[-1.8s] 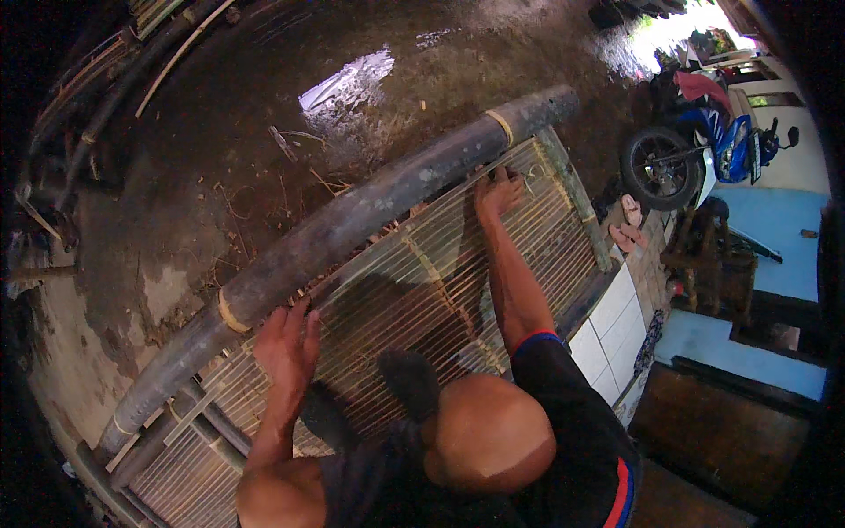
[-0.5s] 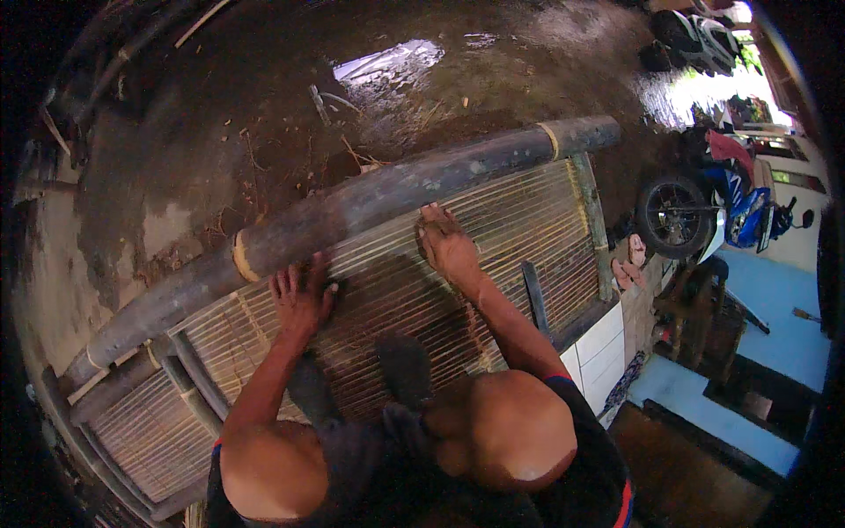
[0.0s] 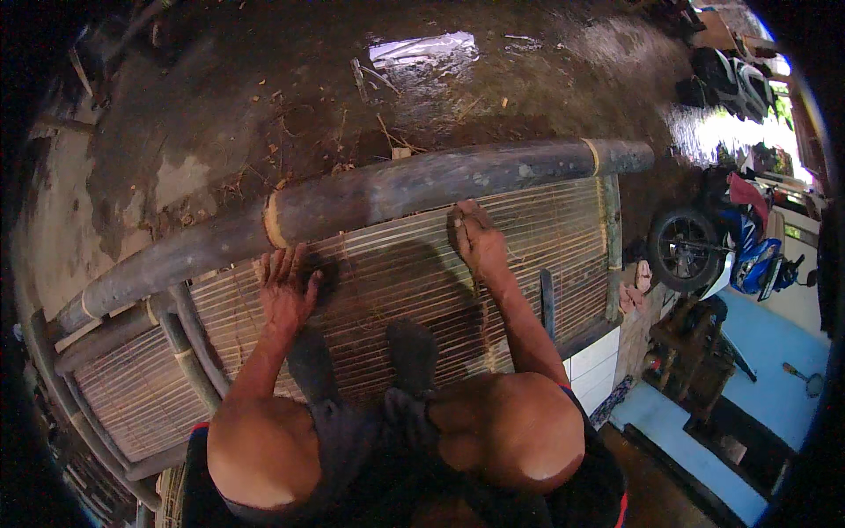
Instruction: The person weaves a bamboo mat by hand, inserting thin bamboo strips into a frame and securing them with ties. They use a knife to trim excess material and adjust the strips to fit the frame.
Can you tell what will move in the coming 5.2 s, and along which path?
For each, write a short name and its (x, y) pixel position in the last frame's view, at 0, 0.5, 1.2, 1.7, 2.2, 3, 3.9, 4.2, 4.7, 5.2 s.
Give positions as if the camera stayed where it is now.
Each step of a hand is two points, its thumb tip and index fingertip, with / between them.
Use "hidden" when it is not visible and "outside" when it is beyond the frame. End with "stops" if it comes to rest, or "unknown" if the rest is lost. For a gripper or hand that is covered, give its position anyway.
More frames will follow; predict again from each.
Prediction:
long thin bamboo strip: (383, 226) (383, 222) (364, 231) (349, 235) (319, 237) (358, 232) (381, 253) (410, 278) (473, 300) (514, 237)
machete with black handle: (548, 304) (548, 304) (548, 304) (548, 304) (548, 304) (548, 304) (549, 313) (564, 300) (600, 369) (595, 491)
left hand: (314, 275)/(300, 243) (316, 279)/(304, 247) (298, 284)/(279, 255) (258, 287)/(242, 267) (274, 279)/(245, 256) (278, 270)/(268, 262) (232, 325)/(220, 326) (283, 339)/(269, 339) (353, 284)/(332, 268) (397, 190)/(384, 172)
right hand: (462, 225)/(461, 206) (457, 252)/(462, 233) (433, 241)/(424, 216) (415, 227)/(416, 209) (421, 219)/(425, 207) (440, 236)/(444, 214) (537, 341)/(550, 341) (527, 315)/(522, 310) (578, 375)/(553, 363) (565, 516)/(574, 516)

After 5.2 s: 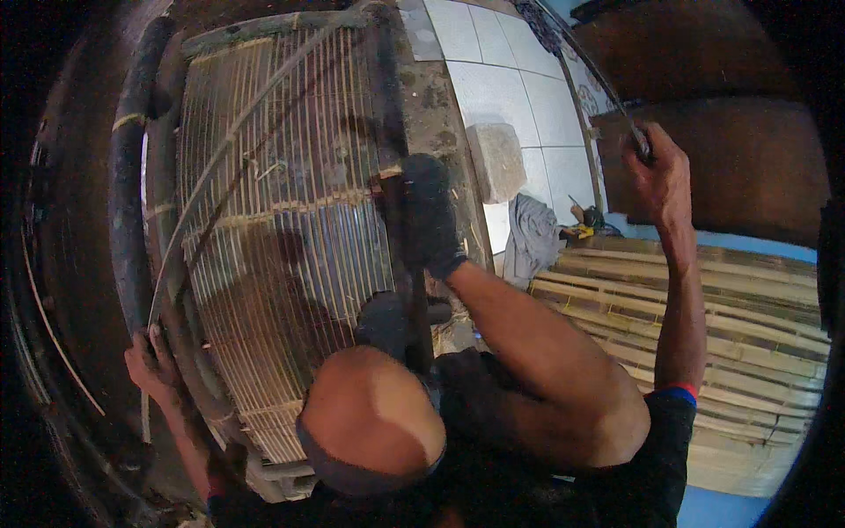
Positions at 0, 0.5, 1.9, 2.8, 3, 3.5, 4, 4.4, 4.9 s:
long thin bamboo strip: (205, 178) (228, 156) (514, 157) (667, 300) (663, 305) (659, 294) (659, 292) (650, 287) (660, 298)
machete with black handle: (605, 86) (548, 143) (541, 197) (668, 312) (677, 321) (650, 302) (632, 287) (589, 257) (593, 292)
left hand: (150, 324)/(146, 327) (151, 324)/(145, 331) outside (774, 320)/(722, 308) (764, 334)/(719, 320) (768, 331)/(718, 301) (768, 330)/(720, 294) (774, 339)/(726, 300) (742, 309)/(709, 294)
right hand: (628, 147)/(635, 132) (562, 208)/(576, 199) (491, 221)/(491, 223) (568, 332)/(573, 306) (571, 340)/(579, 312) (546, 325)/(558, 302) (539, 310)/(549, 292) (514, 296)/(517, 285) (533, 300)/(538, 285)

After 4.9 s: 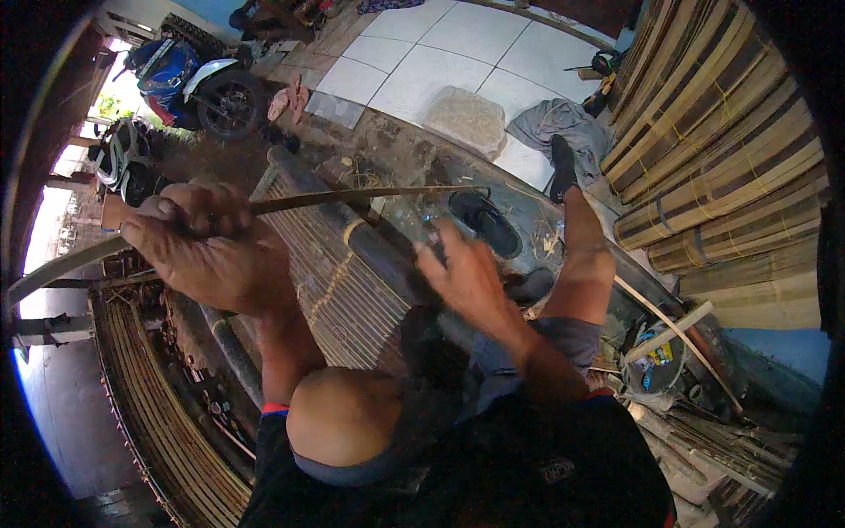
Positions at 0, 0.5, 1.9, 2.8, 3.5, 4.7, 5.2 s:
long thin bamboo strip: (271, 205) (280, 223) (281, 216) (226, 281) (218, 276) (247, 220) (294, 224)
machete with black handle: (385, 211) (410, 194) (359, 193) (225, 256) (332, 199) (467, 192) (299, 216)
left hand: (121, 237)/(170, 221) (126, 264)/(182, 246) (123, 290)/(179, 253) (69, 379)/(113, 331) (76, 386)/(118, 347) (80, 285)/(121, 264) (144, 294)/(218, 262)
right hand: (423, 252)/(435, 226) (430, 266)/(445, 250) (391, 253)/(409, 234) (331, 326)/(340, 288) (366, 265)/(384, 247) (466, 223)/(477, 225) (377, 277)/(389, 250)

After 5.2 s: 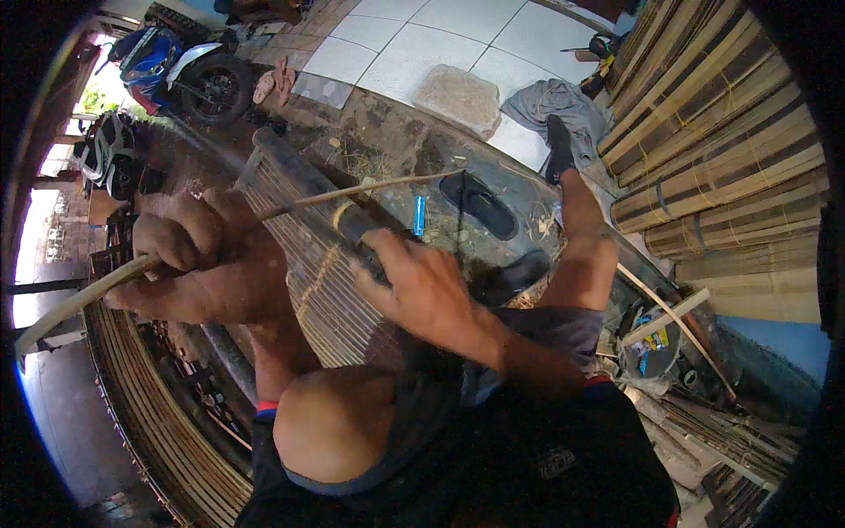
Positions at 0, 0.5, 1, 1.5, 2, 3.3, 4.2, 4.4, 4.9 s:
long thin bamboo strip: (271, 213) (226, 231) (231, 201) (235, 192) (230, 184) (216, 211) (243, 199) (240, 196) (228, 182)
machete with black handle: (277, 202) (260, 197) (344, 174) (323, 193) (377, 179) (385, 183) (309, 198) (280, 202) (309, 183)
left hand: (108, 309)/(186, 263) (76, 341)/(140, 284) (66, 301)/(128, 250) (56, 292)/(115, 248) (63, 269)/(118, 229) (115, 251)/(162, 226) (144, 212)/(181, 211) (136, 224)/(179, 214) (119, 212)/(167, 203)
right hand: (365, 267)/(377, 236) (345, 271)/(353, 240) (380, 215)/(391, 206) (363, 244)/(377, 236) (402, 224)/(413, 215) (410, 227)/(421, 224) (360, 255)/(375, 245) (337, 268)/(350, 248) (351, 242)/(363, 226)

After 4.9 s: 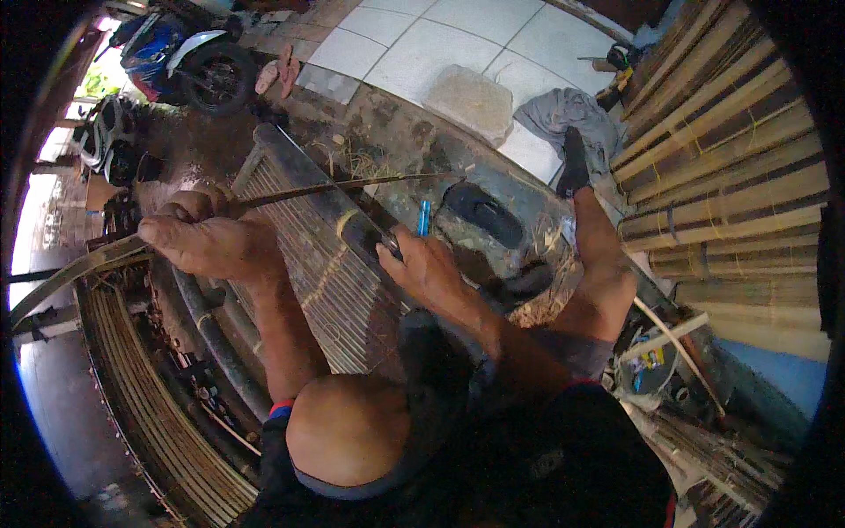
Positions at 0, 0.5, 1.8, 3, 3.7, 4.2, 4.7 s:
long thin bamboo strip: (257, 202) (273, 186) (275, 184) (292, 190) (310, 199) (208, 225) (209, 280)
machete with black handle: (339, 191) (371, 196) (449, 182) (350, 204) (379, 214) (435, 209) (342, 237)
left hand: (134, 234)/(188, 221) (129, 213)/(178, 209) (167, 208)/(209, 195) (203, 182)/(234, 209) (220, 189)/(246, 213) (68, 280)/(112, 228) (77, 314)/(104, 283)
right hand: (380, 258)/(393, 240) (400, 241)/(416, 235) (458, 227)/(471, 230) (403, 261)/(414, 243) (431, 261)/(448, 245) (459, 273)/(471, 262) (391, 319)/(404, 296)

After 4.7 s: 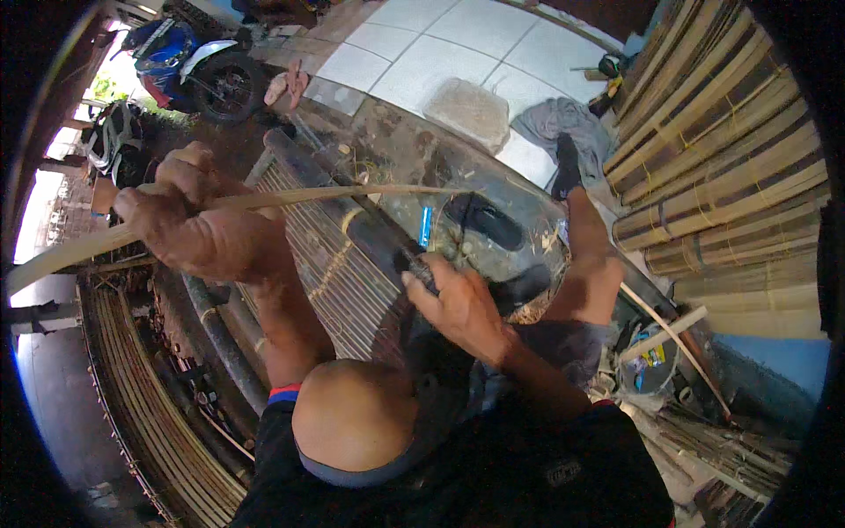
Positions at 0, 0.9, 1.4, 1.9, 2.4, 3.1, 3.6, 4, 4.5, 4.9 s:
long thin bamboo strip: (264, 199) (294, 192) (301, 189) (277, 182) (270, 195) (255, 202) (258, 179) (281, 201) (284, 203) (277, 194)
machete with black handle: (370, 209) (387, 206) (427, 201) (415, 201) (428, 217) (447, 218) (463, 199) (373, 205) (328, 221) (399, 206)
left hand: (134, 202)/(167, 186) (149, 193)/(184, 158) (146, 182)/(179, 137) (140, 174)/(152, 128) (133, 223)/(192, 202) (129, 230)/(191, 204) (131, 196)/(185, 169) (130, 245)/(193, 205) (130, 252)/(200, 222) (123, 249)/(188, 215)
right hand: (409, 284)/(421, 267) (436, 256)/(447, 249) (447, 258)/(458, 249) (446, 254)/(461, 247) (461, 256)/(477, 253) (468, 261)/(483, 256) (476, 257)/(488, 249) (415, 277)/(427, 259) (400, 290)/(413, 266) (428, 261)/(439, 255)

